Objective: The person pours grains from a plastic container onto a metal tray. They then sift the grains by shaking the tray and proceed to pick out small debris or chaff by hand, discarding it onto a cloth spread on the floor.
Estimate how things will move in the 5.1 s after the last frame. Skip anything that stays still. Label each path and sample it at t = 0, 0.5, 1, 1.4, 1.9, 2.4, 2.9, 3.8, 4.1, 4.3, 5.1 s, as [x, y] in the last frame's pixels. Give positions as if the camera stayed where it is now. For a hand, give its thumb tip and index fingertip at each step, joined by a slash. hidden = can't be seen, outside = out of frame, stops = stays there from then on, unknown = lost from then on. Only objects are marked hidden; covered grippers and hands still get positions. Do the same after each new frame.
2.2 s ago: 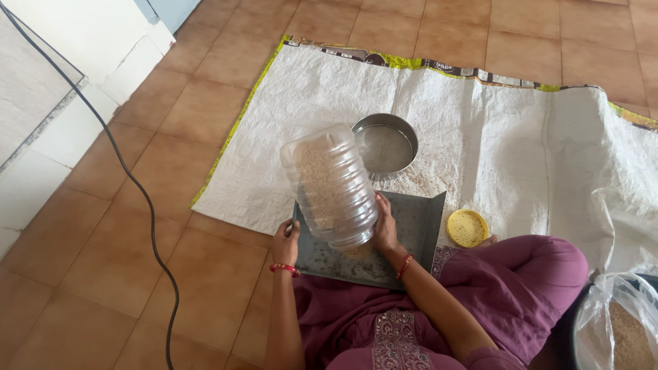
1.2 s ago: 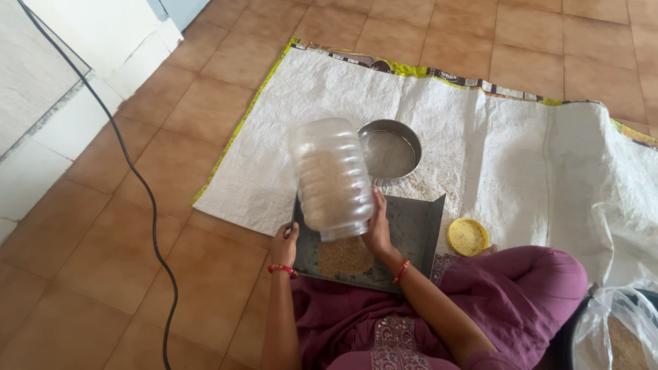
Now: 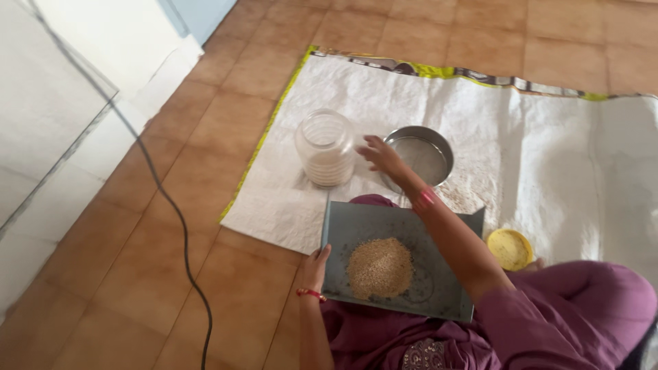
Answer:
grey metal winnowing tray: [399, 259] [457, 240] [508, 212] [560, 198] [588, 194] [587, 193] [592, 195] [477, 202] [507, 202] [456, 182] [497, 180]
round steel sieve: [418, 157] [418, 157] [418, 157] [425, 160] [469, 145] [480, 146] [452, 124] [464, 89] stops
left hand: [327, 245]/[323, 249] [377, 218]/[372, 229] [400, 186]/[411, 196] [402, 191]/[386, 190] [421, 185]/[404, 166] [417, 188]/[411, 167] [400, 169]/[386, 161] [408, 171]/[409, 183] [433, 183]/[424, 187] [394, 164]/[397, 173] [397, 178]/[398, 171]
right hand: [360, 148]/[367, 138] [550, 254]/[531, 253] [595, 233]/[574, 229] [615, 245]/[607, 234] [624, 244]/[619, 233] [622, 245]/[616, 236] [624, 247]/[620, 237] [546, 226]/[538, 222] [594, 222]/[570, 216] [551, 210]/[519, 209] [602, 220]/[586, 214]

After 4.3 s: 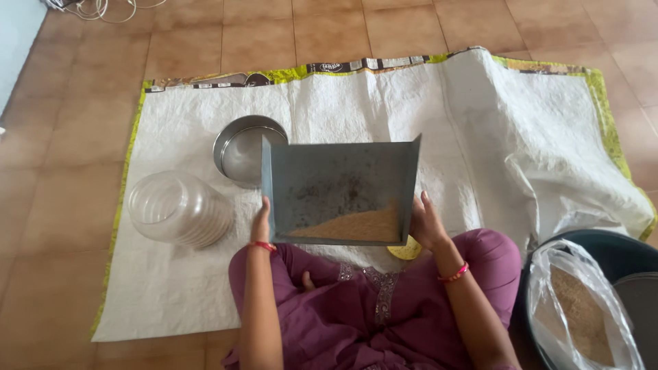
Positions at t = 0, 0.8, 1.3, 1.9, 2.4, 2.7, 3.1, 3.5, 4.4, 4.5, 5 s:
grey metal winnowing tray: [340, 192] [375, 180] [358, 211] [358, 201] [357, 195] [354, 201] [357, 224] [361, 195] [362, 188] [351, 199] [351, 212]
left hand: [269, 198]/[283, 198] [278, 212]/[282, 198] [288, 215]/[290, 214] [287, 209]/[287, 205] [278, 213]/[279, 208] [280, 219]/[280, 214] [286, 221]/[288, 224] [268, 226]/[277, 215] [272, 215]/[278, 209] [279, 214]/[280, 212] [282, 214]/[285, 217]
right hand: [429, 195]/[407, 196] [470, 194]/[461, 184] [430, 204]/[429, 207] [435, 198]/[428, 195] [442, 195]/[438, 193] [440, 202]/[433, 201] [427, 217]/[425, 227] [448, 201]/[445, 195] [446, 197]/[442, 191] [426, 199]/[425, 196] [422, 207]/[421, 213]

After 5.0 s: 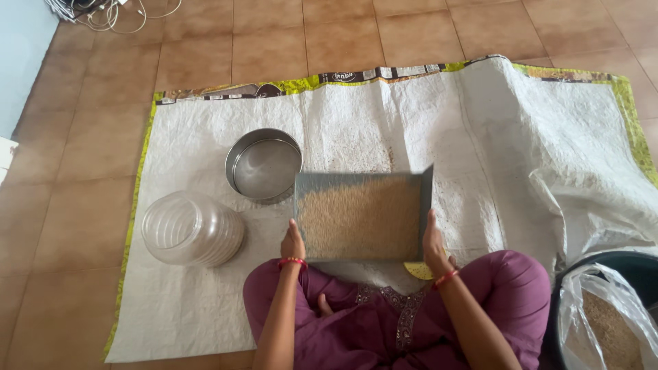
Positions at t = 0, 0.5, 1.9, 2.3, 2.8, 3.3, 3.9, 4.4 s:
grey metal winnowing tray: [361, 216] [367, 221] [361, 210] [365, 227] [365, 221] [347, 229] [340, 205] [335, 218]
left hand: [292, 221]/[294, 222] [296, 223]/[296, 222] [283, 221]/[288, 223] [292, 224]/[292, 224] [295, 225]/[294, 224] [285, 244]/[281, 245] [268, 249]/[269, 239] [269, 244]/[269, 241]
right hand: [435, 210]/[433, 215] [437, 214]/[434, 223] [444, 215]/[443, 218] [437, 217]/[436, 220] [439, 223]/[439, 225] [420, 219]/[418, 219] [430, 191]/[413, 190] [417, 203]/[415, 203]

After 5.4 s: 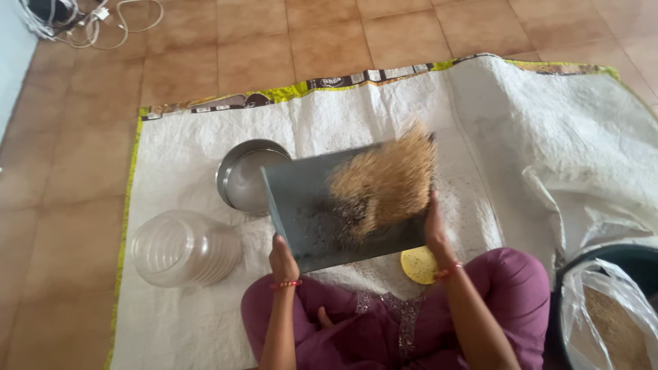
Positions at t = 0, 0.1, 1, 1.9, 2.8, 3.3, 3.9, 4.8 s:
grey metal winnowing tray: [352, 206] [350, 217] [346, 213] [351, 205] [360, 229] [364, 230] [369, 234] [372, 234]
right hand: [438, 196]/[425, 193] [428, 204]/[424, 202] [427, 208]/[424, 210] [441, 207]/[426, 201] [433, 229]/[432, 228] [434, 238]/[434, 233] [429, 248]/[435, 238] [429, 248]/[447, 240]

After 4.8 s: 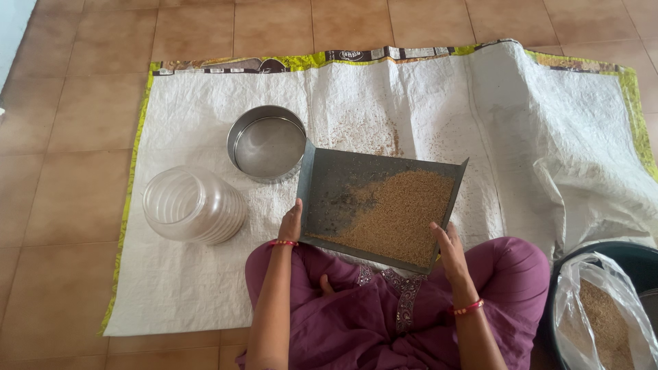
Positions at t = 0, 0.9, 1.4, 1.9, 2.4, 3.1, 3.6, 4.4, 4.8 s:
grey metal winnowing tray: [378, 208] [379, 212] [386, 242] [375, 245] [356, 238] [346, 193] [361, 206] [367, 196] [375, 180]
left hand: [297, 200]/[298, 203] [297, 208]/[305, 200] [271, 265]/[286, 227] [266, 263]/[280, 236] [284, 253]/[280, 259] [253, 255]/[261, 236] [286, 216]/[288, 213] [296, 194]/[299, 199] [298, 192]/[300, 188]
right hand: [435, 226]/[451, 222] [447, 235]/[434, 236] [492, 273]/[473, 262] [471, 266]/[464, 255] [449, 238]/[426, 236] [464, 190]/[449, 178] [442, 198]/[436, 195] [447, 191]/[442, 189] [456, 187]/[443, 183]

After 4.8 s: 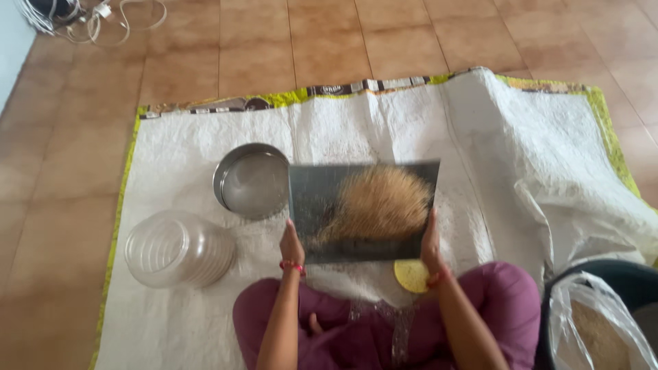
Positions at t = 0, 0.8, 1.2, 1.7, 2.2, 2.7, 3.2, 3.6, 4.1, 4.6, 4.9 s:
grey metal winnowing tray: [361, 212] [356, 232] [359, 204] [349, 224] [354, 217] [357, 215] [354, 228] [358, 232] [360, 237] [374, 250] [377, 270]
left hand: [286, 229]/[289, 224] [286, 233]/[288, 234] [271, 230]/[276, 232] [278, 230]/[282, 233] [277, 241]/[277, 232] [277, 236]/[282, 239] [281, 241]/[283, 237] [284, 242]/[287, 242] [286, 238]/[290, 243] [278, 254]/[297, 245] [270, 279]/[289, 259]
right hand: [439, 213]/[427, 209] [428, 226]/[423, 223] [447, 210]/[439, 206] [419, 221]/[416, 219] [433, 217]/[425, 208] [437, 217]/[435, 211] [427, 228]/[425, 226] [428, 228]/[428, 227] [425, 235]/[426, 232] [440, 255]/[429, 252] [442, 298]/[433, 293]

